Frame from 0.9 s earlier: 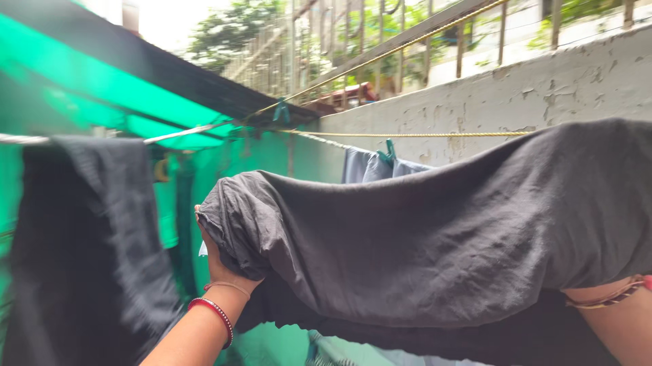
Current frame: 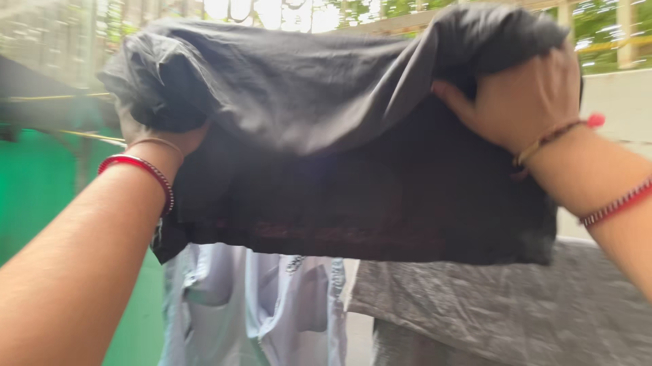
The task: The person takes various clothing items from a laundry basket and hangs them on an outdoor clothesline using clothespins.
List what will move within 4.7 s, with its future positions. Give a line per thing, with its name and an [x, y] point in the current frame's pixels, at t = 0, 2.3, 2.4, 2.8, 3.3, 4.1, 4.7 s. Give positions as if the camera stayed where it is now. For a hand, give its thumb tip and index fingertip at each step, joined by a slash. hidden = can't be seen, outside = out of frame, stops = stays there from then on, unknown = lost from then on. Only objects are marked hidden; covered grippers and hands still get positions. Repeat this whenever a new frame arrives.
dark grey T-shirt: [346, 142] [403, 231] [440, 243] outside outside outside outside
right hand: [435, 88]/[485, 57] outside outside outside outside [514, 153]/[496, 143] [197, 156]/[173, 122]

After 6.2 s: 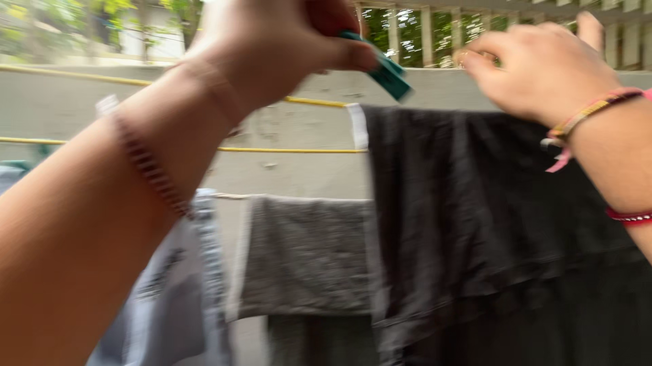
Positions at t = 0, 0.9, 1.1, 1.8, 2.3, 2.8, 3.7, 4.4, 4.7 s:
dark teal clothespin: [381, 69] [647, 144] hidden hidden hidden hidden hidden hidden hidden
right hand: [467, 61]/[472, 55] outside outside unknown

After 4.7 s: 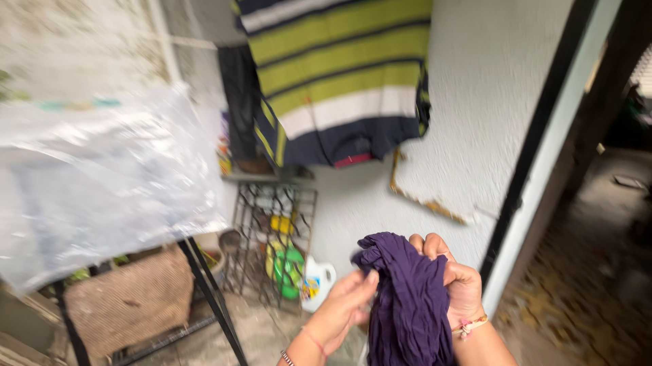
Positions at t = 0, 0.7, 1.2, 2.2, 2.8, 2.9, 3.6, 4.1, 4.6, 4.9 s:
purple drawstring garment: [407, 300] [301, 243] [225, 251] [216, 273] [197, 254] [169, 236] [78, 219] [119, 251] [122, 241] [153, 237]
left hand: [367, 276]/[380, 279] [312, 170]/[291, 148] [166, 178]/[155, 173] [60, 223]/[79, 245] [55, 113]/[37, 113] [40, 67]/[30, 69] outside/[5, 31] outside outside [69, 33]/outside
right hand: [443, 279]/[439, 263] [346, 175]/[328, 172] [309, 141]/[282, 152] [304, 151]/[294, 145] [353, 194]/[348, 197] [356, 182]/[346, 178] [183, 352]/[190, 341] [279, 278]/[262, 278] [296, 258]/[286, 257] [256, 320]/[265, 316]

